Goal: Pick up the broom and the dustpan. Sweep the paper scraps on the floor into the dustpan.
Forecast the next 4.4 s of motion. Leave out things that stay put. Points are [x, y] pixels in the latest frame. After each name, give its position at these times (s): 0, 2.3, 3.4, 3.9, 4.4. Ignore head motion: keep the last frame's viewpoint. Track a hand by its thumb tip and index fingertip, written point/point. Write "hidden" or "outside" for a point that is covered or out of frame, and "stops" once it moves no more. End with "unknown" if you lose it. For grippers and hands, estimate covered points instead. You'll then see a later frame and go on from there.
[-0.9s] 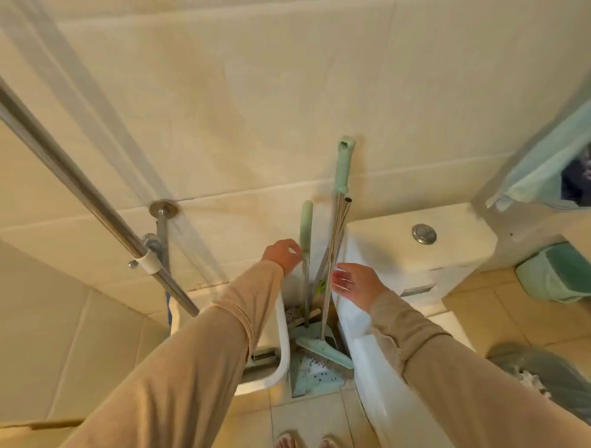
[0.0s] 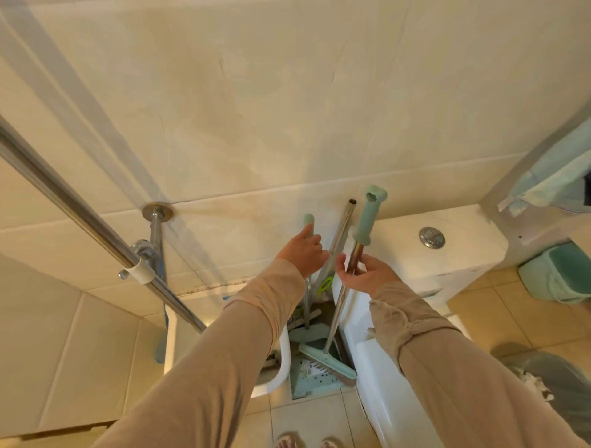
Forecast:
green broom with metal shaft: [346, 282] outside hidden hidden outside
green long-handled dustpan: [312, 356] outside outside outside outside
left hand: [308, 252]/[311, 250] outside outside outside outside
right hand: [349, 254]/[348, 252] outside unknown

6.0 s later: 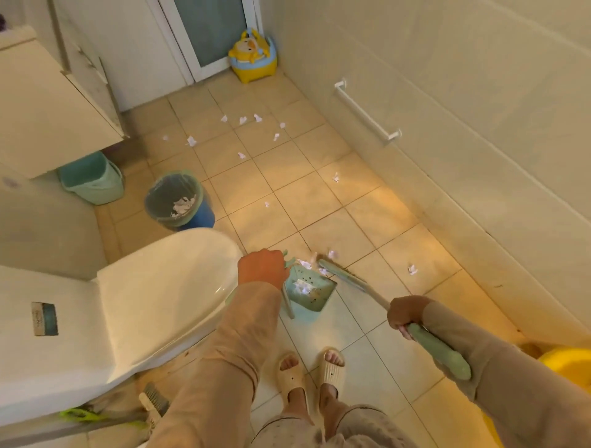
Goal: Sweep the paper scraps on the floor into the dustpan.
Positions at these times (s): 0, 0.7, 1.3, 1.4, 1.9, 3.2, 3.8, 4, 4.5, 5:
green broom with metal shaft: [383, 303] [381, 262] [359, 278] [361, 280] [354, 280] [448, 340] [520, 318] [487, 305] [473, 310] [422, 317]
green long-handled dustpan: [306, 290] [291, 294] [285, 293] [284, 293] [276, 303] [338, 298] [376, 273] [381, 271] [371, 272] [370, 268]
white paper scrap: [305, 264] [286, 267] hidden hidden hidden hidden hidden hidden hidden hidden
left hand: [281, 261]/[271, 261] [257, 265]/[243, 263] [258, 257]/[249, 255] [259, 256]/[249, 254] [246, 271]/[235, 268] [316, 258]/[305, 249] [367, 233]/[352, 226] [362, 233]/[349, 227] stops
right hand: [399, 327]/[398, 339] [395, 277]/[394, 278] [372, 287]/[374, 285] [375, 292]/[379, 287] [362, 295]/[358, 297] [455, 365]/[458, 367] [513, 330]/[521, 328] [485, 318]/[491, 316] [479, 332]/[488, 333] [424, 340]/[422, 343]

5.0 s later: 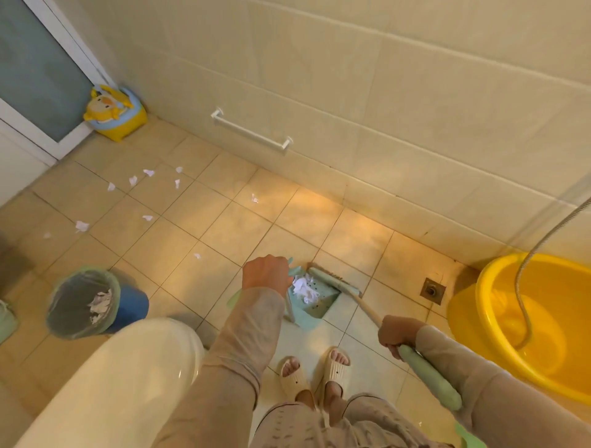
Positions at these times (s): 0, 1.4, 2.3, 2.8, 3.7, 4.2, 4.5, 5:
green broom with metal shaft: [374, 317] [338, 203] [277, 106] [276, 116] [221, 121] [178, 130] [185, 128] [198, 123]
green long-handled dustpan: [309, 298] [261, 224] [243, 151] [240, 149] [216, 180] [198, 178] [197, 181] [196, 186]
left hand: [286, 271]/[274, 270] [230, 222]/[218, 231] [210, 154]/[198, 163] [208, 154]/[194, 163] [197, 196]/[192, 213] [184, 194]/[180, 208] unknown
right hand: [384, 339]/[384, 342] [350, 215]/[350, 209] [289, 112]/[288, 106] [288, 115]/[287, 110] [235, 121]/[232, 114] [189, 129]/[188, 124] unknown

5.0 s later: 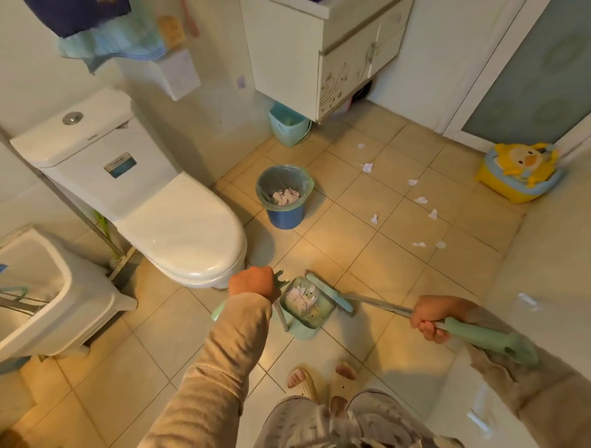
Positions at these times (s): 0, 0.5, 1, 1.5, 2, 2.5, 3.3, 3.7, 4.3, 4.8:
green broom with metal shaft: [404, 312] [416, 319] [488, 299] [550, 251] [546, 214] [526, 205] [526, 177] [516, 144] [494, 156] [511, 157]
green long-handled dustpan: [304, 308] [319, 293] [395, 249] [448, 203] [446, 180] [448, 176] [442, 170] stops
white paper scrap: [419, 244] [419, 244] [419, 244] [419, 244] [419, 244] [468, 172] hidden hidden hidden hidden
left hand: [275, 287]/[265, 279] [295, 269]/[284, 262] [369, 225]/[356, 221] [427, 174]/[412, 170] [432, 154]/[422, 151] [435, 147]/[424, 144] [426, 148]/[414, 146] [416, 153]/[402, 153] [417, 164]/[401, 164] [417, 153]/[402, 152]
right hand: [419, 327]/[420, 323] [426, 338]/[430, 334] [497, 325]/[502, 318] [550, 271]/[560, 264] [547, 235]/[550, 228] [531, 221]/[541, 210] [533, 193]/[542, 181] [524, 156]/[535, 145] [502, 167]/[506, 161] [522, 165]/[531, 154]

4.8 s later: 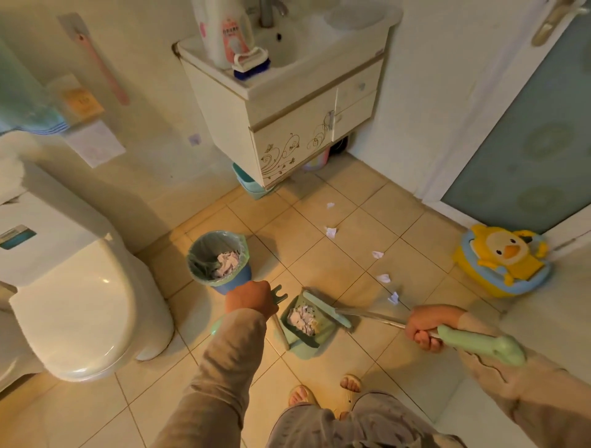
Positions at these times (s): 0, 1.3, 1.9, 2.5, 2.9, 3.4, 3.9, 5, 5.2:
green broom with metal shaft: [397, 322] [496, 274] [480, 288] [473, 231] [481, 209] [489, 209] [460, 191] [399, 134] [409, 137]
green long-handled dustpan: [306, 325] [396, 281] [387, 277] [390, 244] [418, 230] [418, 228] [401, 224] [393, 172] [394, 172]
left hand: [274, 300]/[264, 292] [376, 251]/[366, 245] [370, 245]/[362, 239] [374, 223]/[361, 220] [390, 214]/[377, 212] [390, 210]/[378, 207] [372, 206]/[357, 205] [375, 177]/[364, 183] [374, 174]/[363, 180]
right hand: [413, 335]/[415, 331] [496, 293]/[506, 290] [494, 295]/[501, 293] [478, 247]/[482, 241] [492, 226]/[499, 222] [498, 216]/[508, 208] [472, 199]/[478, 191] [411, 137]/[408, 145] [424, 143]/[428, 141]

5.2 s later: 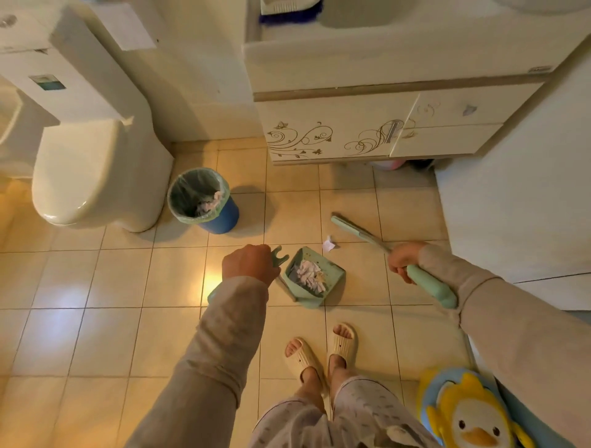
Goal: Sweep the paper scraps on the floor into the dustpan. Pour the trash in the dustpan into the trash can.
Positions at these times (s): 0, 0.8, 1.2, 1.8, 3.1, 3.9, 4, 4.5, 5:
green broom with metal shaft: [387, 248] [372, 281] [361, 299] [337, 228] [294, 259] [300, 262] [303, 262] [301, 263] [297, 266]
green long-handled dustpan: [309, 277] [295, 292] [286, 299] [288, 280] [133, 246] [170, 210] [172, 209] [162, 214] [151, 202]
left hand: [275, 262]/[264, 257] [265, 266]/[258, 261] [263, 295]/[254, 287] [260, 384]/[250, 359] [206, 339]/[184, 333] [227, 330]/[216, 300] [230, 328]/[216, 299] [189, 321]/[186, 284] [161, 320]/[173, 278]
right hand: [400, 270]/[399, 274] [381, 306]/[381, 307] [375, 315]/[374, 315] [350, 235]/[350, 238] [292, 276]/[299, 269] [304, 278]/[310, 273] [307, 276]/[313, 271] [307, 276]/[312, 271] [303, 282]/[307, 278]

